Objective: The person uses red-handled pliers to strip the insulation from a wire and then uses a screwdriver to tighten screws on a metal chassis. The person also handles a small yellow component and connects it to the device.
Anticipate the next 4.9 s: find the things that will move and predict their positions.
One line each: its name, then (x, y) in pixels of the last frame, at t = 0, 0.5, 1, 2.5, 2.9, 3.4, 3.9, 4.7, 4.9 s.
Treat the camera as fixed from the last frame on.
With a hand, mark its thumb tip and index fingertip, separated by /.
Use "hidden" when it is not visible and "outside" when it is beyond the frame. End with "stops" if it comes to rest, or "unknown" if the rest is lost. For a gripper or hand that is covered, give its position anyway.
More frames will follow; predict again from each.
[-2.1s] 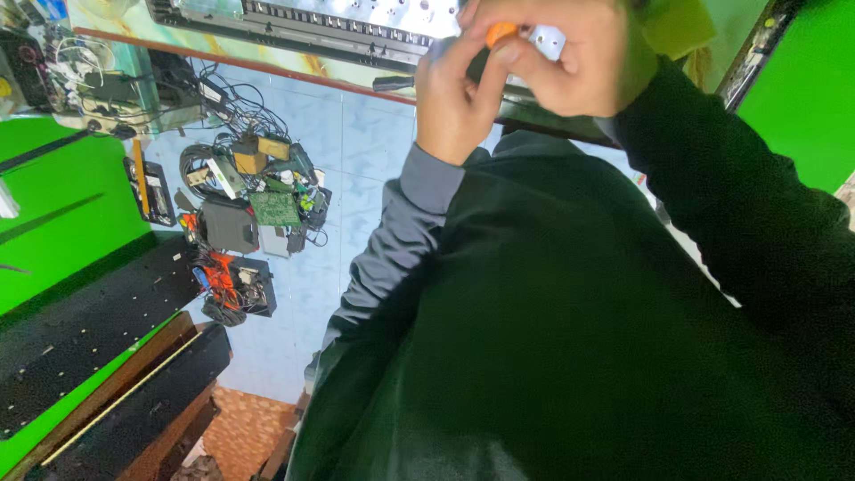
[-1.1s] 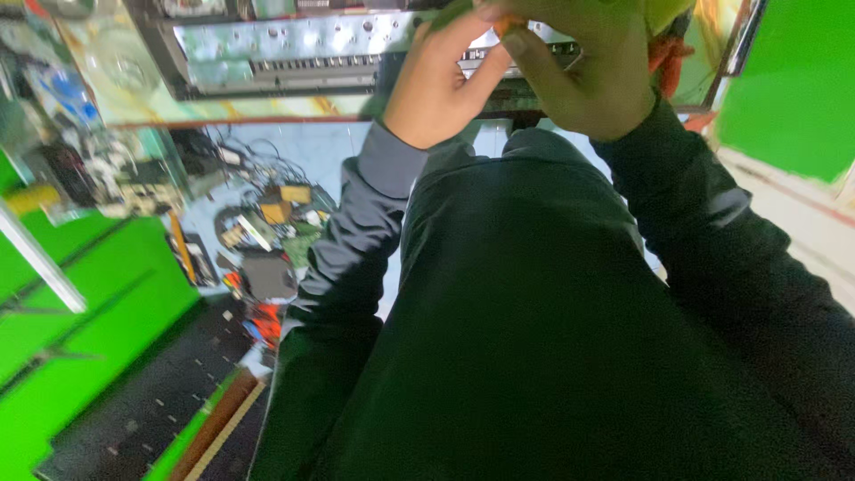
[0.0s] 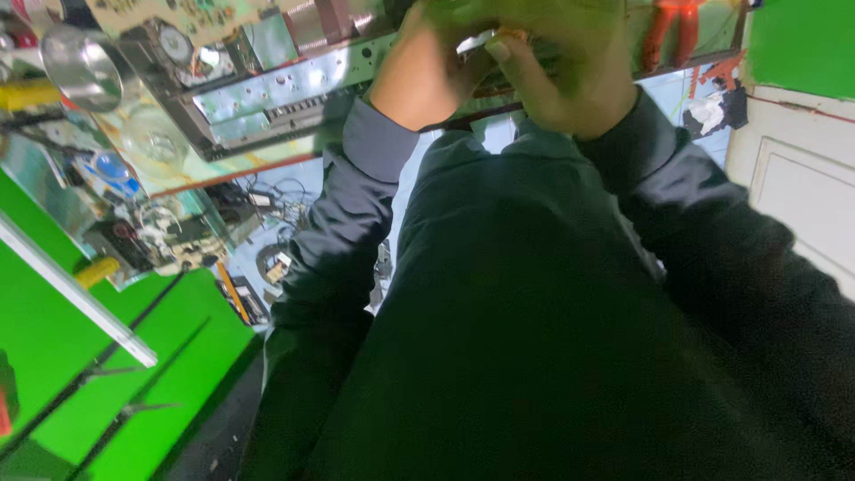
orange and black screwdriver: (513, 32) (555, 15) (540, 30) (553, 5) (554, 7) outside outside (537, 4) (537, 11)
left hand: (500, 46)/(503, 17) (544, 37)/(537, 11) (542, 45)/(525, 28) (540, 29)/(564, 11) (534, 31)/outside (584, 7)/outside outside (552, 22)/(552, 11) (540, 42)/(536, 12)
right hand: (509, 36)/(488, 24) (564, 37)/(553, 36) (548, 54)/(523, 48) (545, 5)/outside (547, 7)/outside (594, 1)/outside (594, 3)/outside (592, 27)/(593, 8) (582, 21)/(589, 8)

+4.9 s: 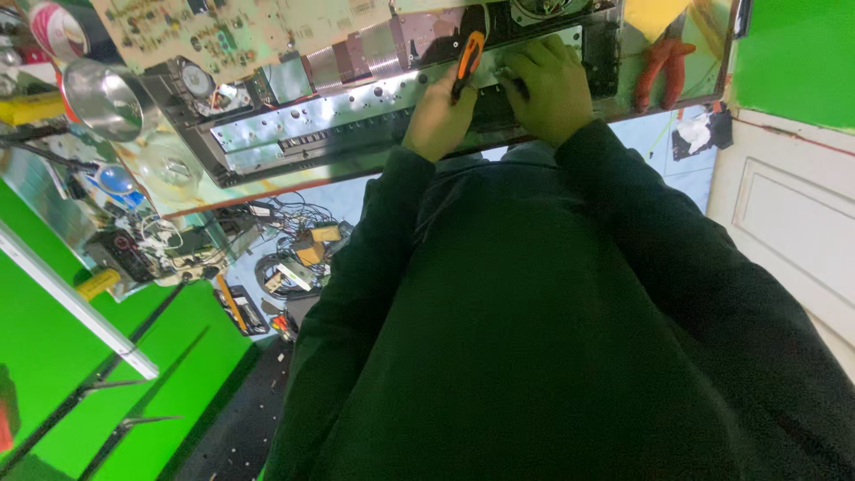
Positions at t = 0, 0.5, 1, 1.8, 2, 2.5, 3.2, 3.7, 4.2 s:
orange and black screwdriver: (466, 65) (473, 81) (488, 102) (523, 57) (537, 82) (674, 109) (686, 63) (670, 85) (646, 89)
left hand: (470, 93)/(467, 65) (477, 94)/(471, 95) (485, 118)/(477, 110) (520, 76)/(529, 41) (527, 107)/(532, 65) (489, 96)/(504, 62) (535, 60)/(525, 40) (537, 59)/(526, 53) (519, 61)/(496, 35)
right hand: (503, 78)/(508, 67) (509, 77)/(506, 65) (509, 80)/(501, 70) (463, 132)/(468, 92) (465, 126)/(470, 97) (518, 82)/(523, 66) (565, 59)/(566, 50) (561, 63)/(565, 55) (558, 63)/(559, 61)

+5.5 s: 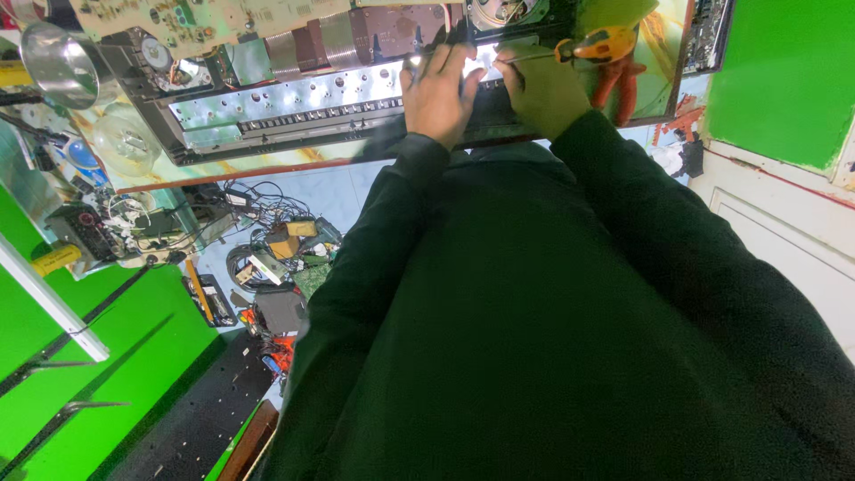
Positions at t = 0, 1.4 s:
orange and black screwdriver: (568, 51) (520, 79)
left hand: (480, 72)/(469, 54) (507, 83)/(508, 68)
right hand: (504, 71)/(501, 63) (513, 91)/(519, 57)

